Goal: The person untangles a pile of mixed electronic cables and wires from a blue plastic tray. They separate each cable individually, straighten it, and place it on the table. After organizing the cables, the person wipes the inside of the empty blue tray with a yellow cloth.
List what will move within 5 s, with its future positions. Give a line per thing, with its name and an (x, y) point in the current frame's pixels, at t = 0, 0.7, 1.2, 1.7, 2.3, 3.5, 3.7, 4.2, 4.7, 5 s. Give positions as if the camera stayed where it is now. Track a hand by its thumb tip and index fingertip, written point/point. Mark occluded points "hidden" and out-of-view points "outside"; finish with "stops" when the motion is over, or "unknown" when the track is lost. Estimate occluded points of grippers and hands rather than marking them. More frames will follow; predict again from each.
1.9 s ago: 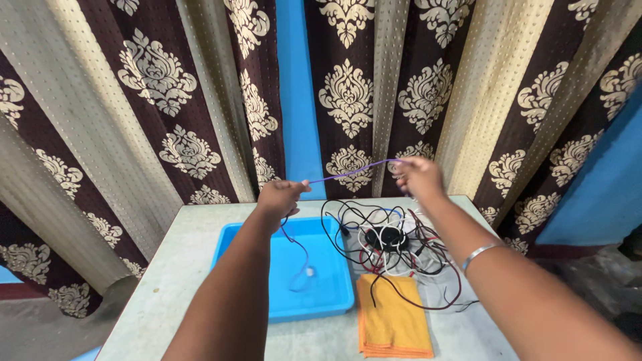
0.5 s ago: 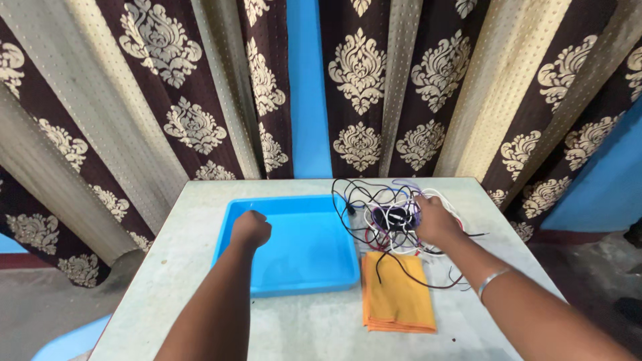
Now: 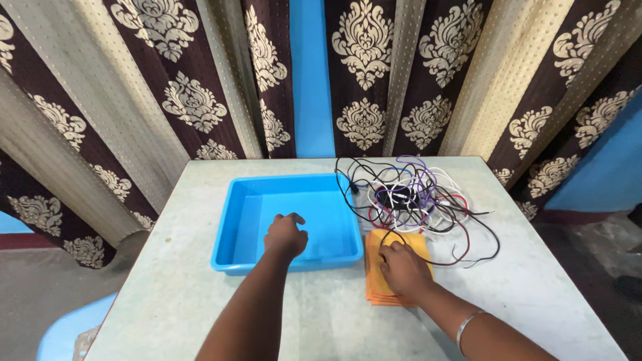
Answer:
blue plastic tray: (289, 222) (292, 223) (301, 232) (301, 231) (322, 235) (287, 96) (314, 15) outside outside outside
yellow cloth: (393, 267) (402, 263) (431, 258) (381, 241) (408, 234) (454, 129) (504, 30) outside hidden hidden
left hand: (303, 235)/(301, 222) (308, 253)/(303, 266) (326, 261)/(321, 273) (293, 247)/(287, 233) (258, 269)/(248, 251) (224, 46)/(197, 46) outside outside outside outside
right hand: (382, 264)/(382, 253) (405, 258)/(417, 236) (430, 246)/(432, 227) (374, 235)/(368, 228) (411, 217)/(417, 210) (459, 112)/(472, 104) (518, 1)/outside outside unknown

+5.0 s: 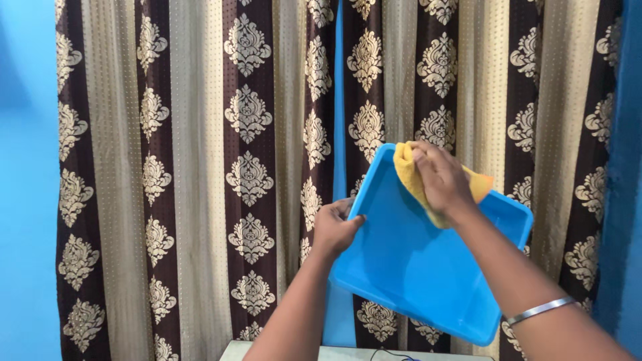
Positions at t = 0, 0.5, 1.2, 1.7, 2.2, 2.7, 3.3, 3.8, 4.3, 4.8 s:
blue plastic tray: (429, 246) (443, 264) (436, 253) (407, 231) (428, 255) (412, 237) (405, 236) (447, 255) (413, 236) (405, 235)
yellow cloth: (433, 183) (436, 190) (419, 185) (458, 174) (395, 177) (418, 172) (430, 174) (385, 182) (437, 175) (450, 172)
left hand: (364, 218)/(359, 201) (392, 217)/(370, 191) (361, 197)/(356, 189) (338, 180)/(330, 179) (357, 184)/(350, 183) (343, 177)/(336, 178) (339, 178)/(334, 181) (356, 182)/(361, 180) (344, 176)/(339, 180) (336, 181)/(332, 184)
right hand: (415, 156)/(414, 144) (418, 181)/(415, 161) (384, 180)/(380, 154) (441, 172)/(434, 151) (368, 171)/(364, 154) (396, 168)/(390, 149) (410, 162)/(409, 149) (353, 179)/(349, 158) (424, 173)/(416, 151) (466, 183)/(461, 156)

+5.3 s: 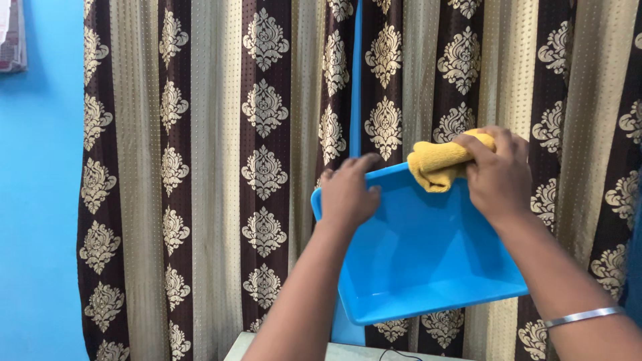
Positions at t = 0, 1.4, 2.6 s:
blue plastic tray: (421, 239) (400, 232) (411, 225)
yellow cloth: (446, 160) (433, 164) (439, 154)
left hand: (374, 189)/(374, 155) (343, 185)/(338, 179) (351, 187)/(343, 181)
right hand: (470, 166)/(459, 142) (448, 172)/(450, 150) (454, 163)/(462, 135)

